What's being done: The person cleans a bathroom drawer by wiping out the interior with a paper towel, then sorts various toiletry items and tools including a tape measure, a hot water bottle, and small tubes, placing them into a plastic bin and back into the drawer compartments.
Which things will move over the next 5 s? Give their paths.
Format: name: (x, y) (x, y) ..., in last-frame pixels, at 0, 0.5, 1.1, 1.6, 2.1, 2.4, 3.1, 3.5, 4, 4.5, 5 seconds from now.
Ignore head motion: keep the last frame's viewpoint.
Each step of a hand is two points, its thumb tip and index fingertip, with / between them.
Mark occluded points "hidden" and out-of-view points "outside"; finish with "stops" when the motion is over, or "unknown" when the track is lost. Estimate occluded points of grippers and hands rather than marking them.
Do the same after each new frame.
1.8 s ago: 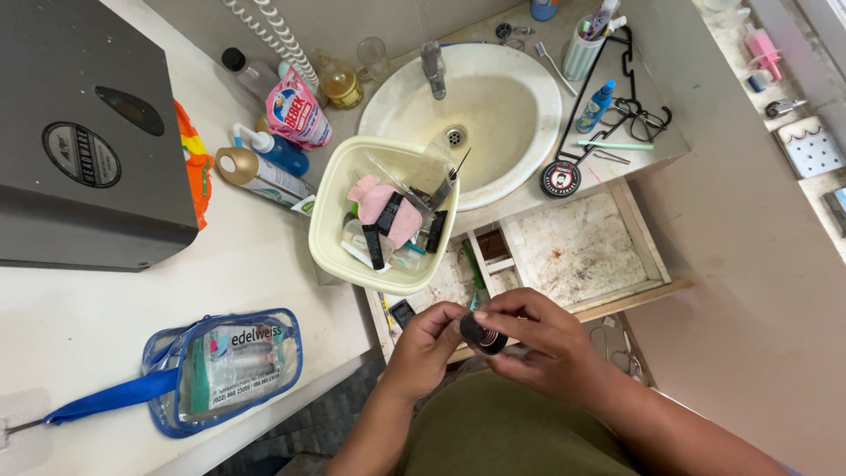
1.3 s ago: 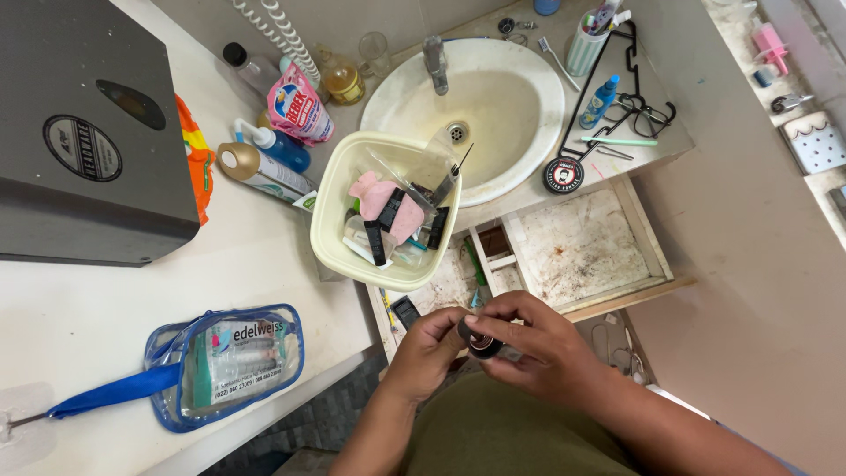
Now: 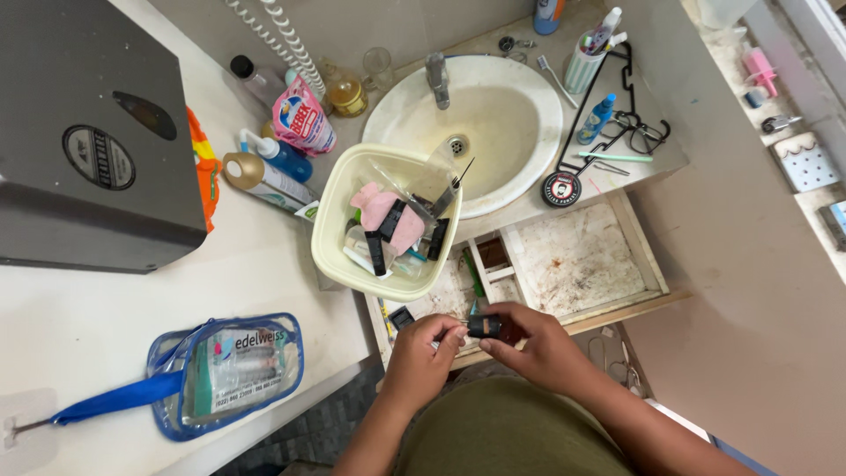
small black bottle: (484, 327) (523, 278) (423, 203) (599, 186) (593, 181) stops
short green toothbrush: (472, 272) (472, 272) (472, 272) (472, 272) (472, 272) (460, 277) (432, 287) (549, 327) (540, 327) stops
small teal plastic piece: (473, 308) (473, 308) (473, 308) (473, 308) (473, 308) (473, 308) (473, 308) (473, 308) (460, 304) (442, 298) (409, 254)
left hand: (462, 330)/(461, 332) (466, 342)/(457, 315) (428, 350)/(424, 337) (429, 348)/(425, 338) (409, 364)/(408, 355) (391, 388)/(391, 383) (391, 375)/(391, 369) (416, 348)/(415, 341) (404, 358)/(404, 354) (394, 366)/(394, 357) (404, 360)/(405, 350)
right hand: (487, 347)/(485, 317) (520, 291)/(523, 271) (425, 216)/(426, 188) (590, 193)/(613, 175) (468, 319)/(465, 305) (443, 287)/(463, 278) (442, 287)/(441, 292) (547, 362)/(557, 368) (463, 304)/(468, 295) (448, 291)/(447, 296) (446, 260)/(441, 263)

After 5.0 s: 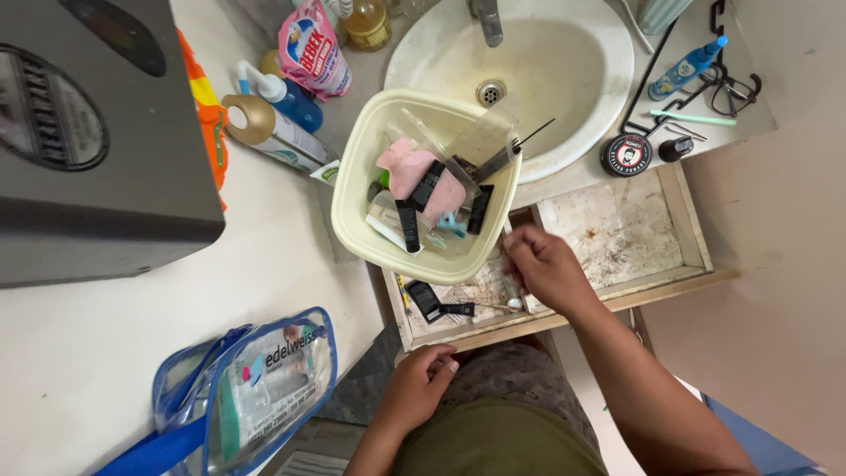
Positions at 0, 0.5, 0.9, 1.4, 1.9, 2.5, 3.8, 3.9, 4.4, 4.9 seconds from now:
small translucent white bottle: hidden hidden (495, 257) (469, 325) (522, 340) (587, 354) (603, 364) (605, 366) (623, 385) (642, 414)
left hand: (455, 365)/(453, 350) (430, 370)/(428, 359) (422, 377)/(419, 364) (467, 362)/(453, 322) (505, 350)/(509, 320) (596, 373)/(597, 333) (601, 376)/(600, 312) (607, 380)/(602, 315) (620, 408)/(625, 334) (644, 445)/(646, 359)
right hand: (509, 245)/(500, 247) (485, 291)/(489, 283) (489, 279)/(489, 266) (483, 321)/(478, 304) (552, 321)/(532, 331) (618, 346)/(568, 345) (637, 364)/(573, 382) (640, 366)/(567, 382) (654, 385)/(580, 414) (679, 418)/(602, 453)

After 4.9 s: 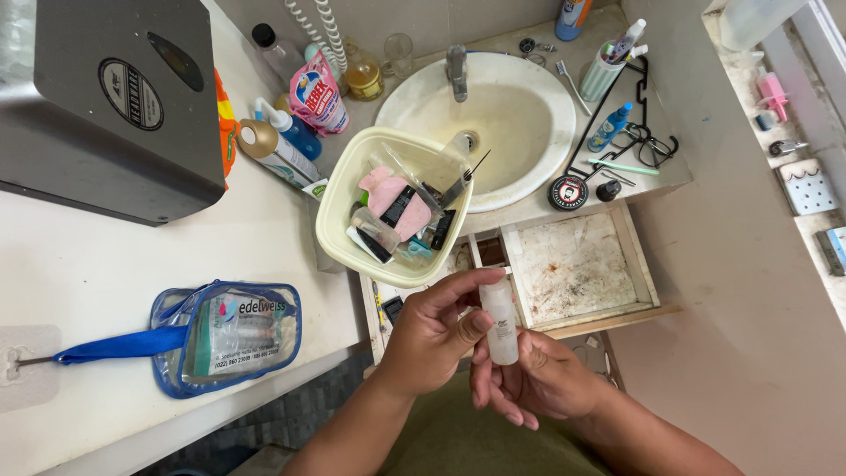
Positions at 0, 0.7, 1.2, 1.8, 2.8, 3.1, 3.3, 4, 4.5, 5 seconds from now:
small translucent white bottle: (500, 320) (506, 320) (598, 376) hidden hidden hidden hidden hidden hidden hidden
small black tube: (429, 338) (429, 338) (429, 338) (429, 338) (409, 334) (401, 332) (367, 326) (412, 202) stops
black sachet with white print: (393, 309) (393, 309) (393, 309) (393, 309) (393, 309) (393, 309) (393, 309) (393, 309) (381, 319) (409, 327)
left hand: (486, 320)/(500, 278) (503, 326)/(505, 290) (507, 351)/(510, 328) (544, 369)/(547, 350) (360, 391)/(359, 379) (341, 393)/(342, 382) (347, 382)/(348, 371) (352, 378)/(353, 366) (347, 386)/(352, 380) (388, 317)/(391, 321)
right hand: (530, 332)/(481, 362) (516, 333)/(491, 338) (598, 380)/(592, 391) (657, 438)/(640, 447) (421, 328)/(416, 316) (398, 337)/(403, 325) (366, 331)/(375, 318) (395, 324)/(391, 310) (392, 318)/(386, 313) (449, 313)/(435, 298)

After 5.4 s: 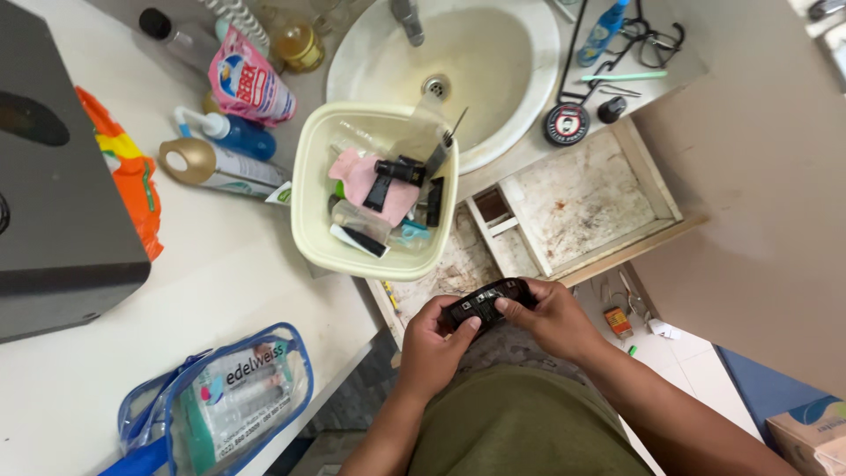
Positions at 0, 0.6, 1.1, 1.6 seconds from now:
black sachet with white print: (488, 305) (593, 318) (553, 272) (403, 167)
left hand: (477, 320)/(467, 308) (620, 376)/(602, 359) (560, 322)/(546, 308) (411, 298)/(383, 273)
right hand: (501, 303)/(493, 301) (650, 281)/(639, 278) (669, 295)/(660, 230) (542, 303)/(540, 284)

